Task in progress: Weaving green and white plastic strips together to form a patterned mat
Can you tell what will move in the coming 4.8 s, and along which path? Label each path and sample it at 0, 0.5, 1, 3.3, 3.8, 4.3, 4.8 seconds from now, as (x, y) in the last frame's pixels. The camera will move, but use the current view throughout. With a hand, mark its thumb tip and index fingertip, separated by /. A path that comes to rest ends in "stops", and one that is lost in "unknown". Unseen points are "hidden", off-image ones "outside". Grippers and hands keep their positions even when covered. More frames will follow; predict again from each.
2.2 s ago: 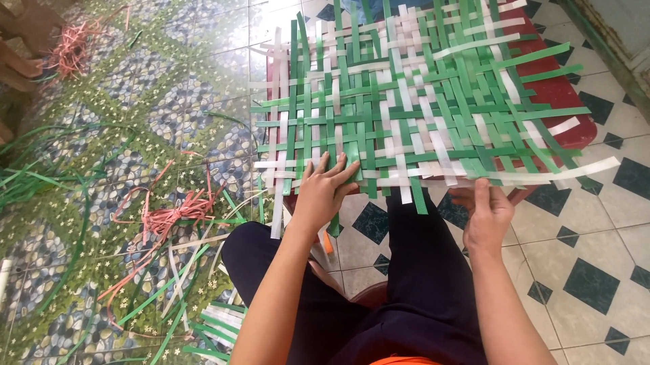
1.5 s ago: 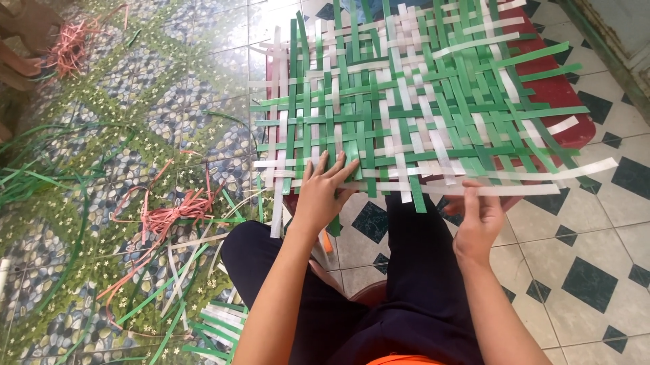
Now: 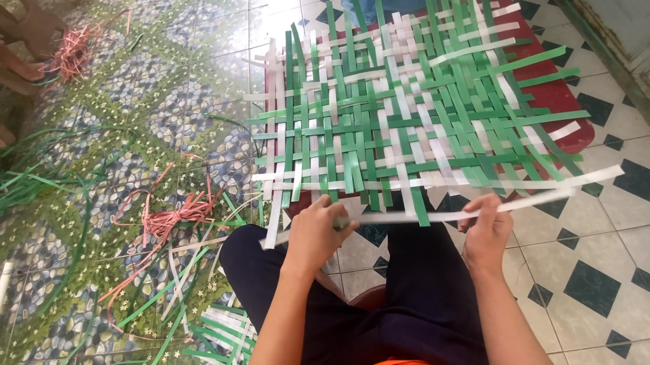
green and white woven mat: (402, 107) (402, 107) (402, 107) (394, 110) (375, 119) stops
white plastic strip: (431, 217) (490, 271) (475, 294) hidden hidden hidden (521, 186)
left hand: (353, 227)/(344, 220) (439, 305)/(401, 305) (442, 311)/(405, 326) (425, 184)/(435, 149) (442, 173)/(439, 142) (470, 178)/(440, 144) (456, 170)/(433, 161)
right hand: (492, 194)/(465, 209) (594, 203)/(543, 214) (646, 253)/(556, 287) unknown

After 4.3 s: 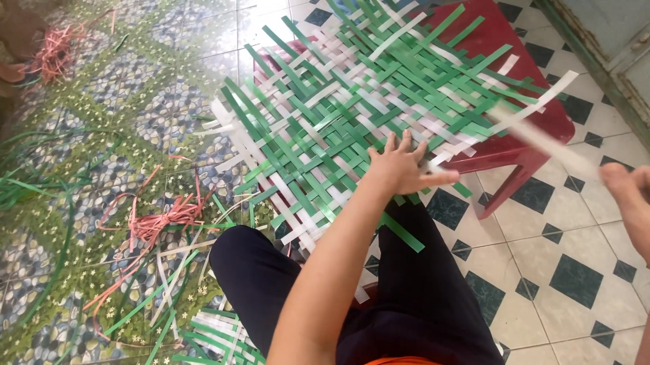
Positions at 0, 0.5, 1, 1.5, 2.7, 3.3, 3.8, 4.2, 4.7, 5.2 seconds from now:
white plastic strip: hidden (505, 178) (510, 177) (494, 174) (473, 167) (474, 166) (468, 167) (471, 172) (463, 165) (465, 165)
left hand: (457, 170)/(428, 139) (444, 164)/(422, 156) (438, 158)/(421, 146) (447, 167)/(421, 159) (450, 170)/(418, 140) (447, 180)/(419, 139) (446, 179)/(420, 135) (445, 181)/(421, 136) stops

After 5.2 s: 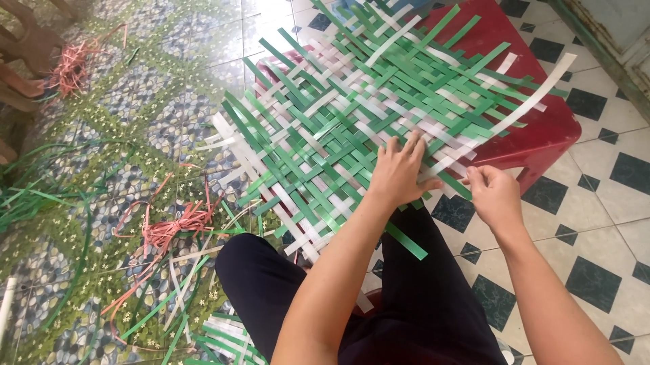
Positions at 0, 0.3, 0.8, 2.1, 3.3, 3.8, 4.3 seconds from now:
right hand: (469, 173)/(463, 183) (466, 173)/(461, 183) (467, 172)/(467, 188) (473, 170)/(472, 182) (470, 178)/(473, 192) stops

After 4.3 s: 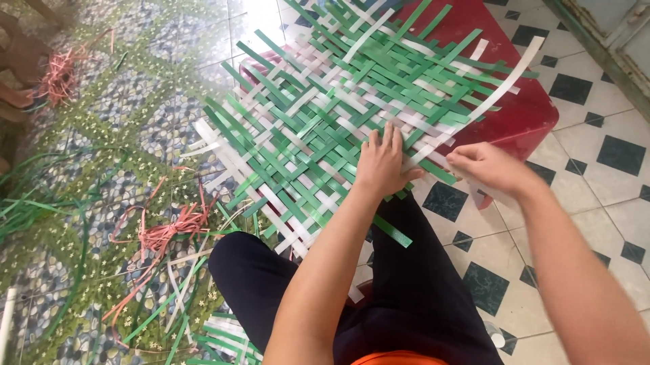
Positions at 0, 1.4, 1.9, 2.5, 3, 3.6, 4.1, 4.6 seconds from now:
white plastic strip: (442, 160) (350, 107) (361, 114) (366, 116) (345, 102) hidden hidden hidden
left hand: (424, 175)/(397, 131) (346, 111)/(337, 111) (340, 110)/(332, 105) (333, 105)/(331, 100) (334, 106)/(334, 88) (336, 109)/(327, 93) (333, 105)/(320, 101) (335, 106)/(319, 98)
right hand: (448, 159)/(448, 176) (347, 102)/(352, 98) (346, 97)/(352, 106) (344, 104)/(356, 104) (344, 108)/(353, 109) (340, 117)/(342, 106) (331, 126)/(336, 102) (333, 128)/(337, 98)

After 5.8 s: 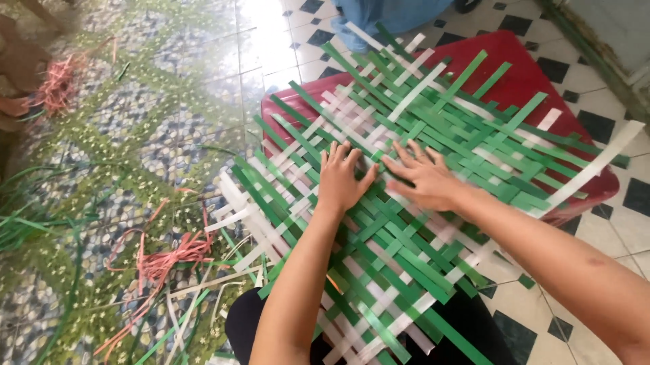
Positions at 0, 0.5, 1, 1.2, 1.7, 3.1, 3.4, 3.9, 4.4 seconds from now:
left hand: (379, 165)/(362, 155) (392, 179)/(377, 145) (395, 183)/(371, 142) (393, 182)/(371, 143) (392, 180)/(368, 139) (396, 181)/(353, 128) (398, 181)/(346, 127) (397, 180)/(342, 126) (389, 182)/(342, 124)
right hand: (390, 184)/(385, 158) (440, 190)/(433, 174) (438, 222)/(432, 179) (423, 215)/(420, 171) (411, 212)/(409, 168) (388, 203)/(389, 165) (391, 208)/(388, 166) (401, 221)/(401, 172) (360, 165)/(362, 141)

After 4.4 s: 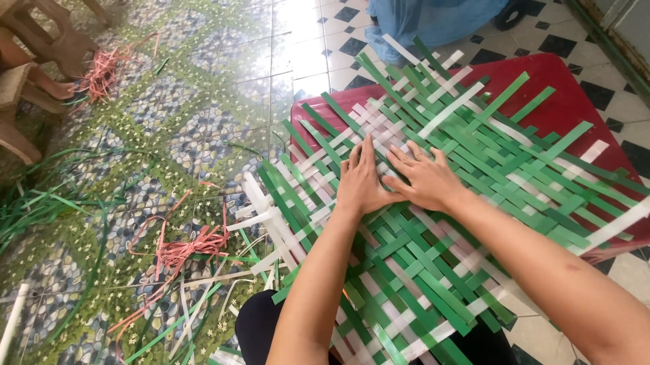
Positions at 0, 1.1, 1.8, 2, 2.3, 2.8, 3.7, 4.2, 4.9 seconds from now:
white plastic strip: (468, 210) (468, 210) (468, 210) (468, 210) (468, 210) (521, 274) (545, 301) stops
white plastic strip: (607, 232) (607, 232) (607, 232) (607, 232) (607, 232) (607, 232) (607, 232) (597, 247) (598, 246)
left hand: (412, 199)/(369, 135) (418, 202)/(372, 134) (416, 200)/(371, 135) (417, 196)/(373, 135) (413, 192)/(384, 141) (494, 259)/(447, 189) (494, 271)/(452, 200) (495, 271)/(454, 201) (498, 304)/(493, 243)
right hand: (383, 179)/(387, 154) (383, 163)/(381, 146) (380, 163)/(383, 143) (433, 139)/(427, 119) outside/(639, 210) (588, 323)/(574, 350) outside (621, 237)/(618, 245) (620, 239)/(616, 246)

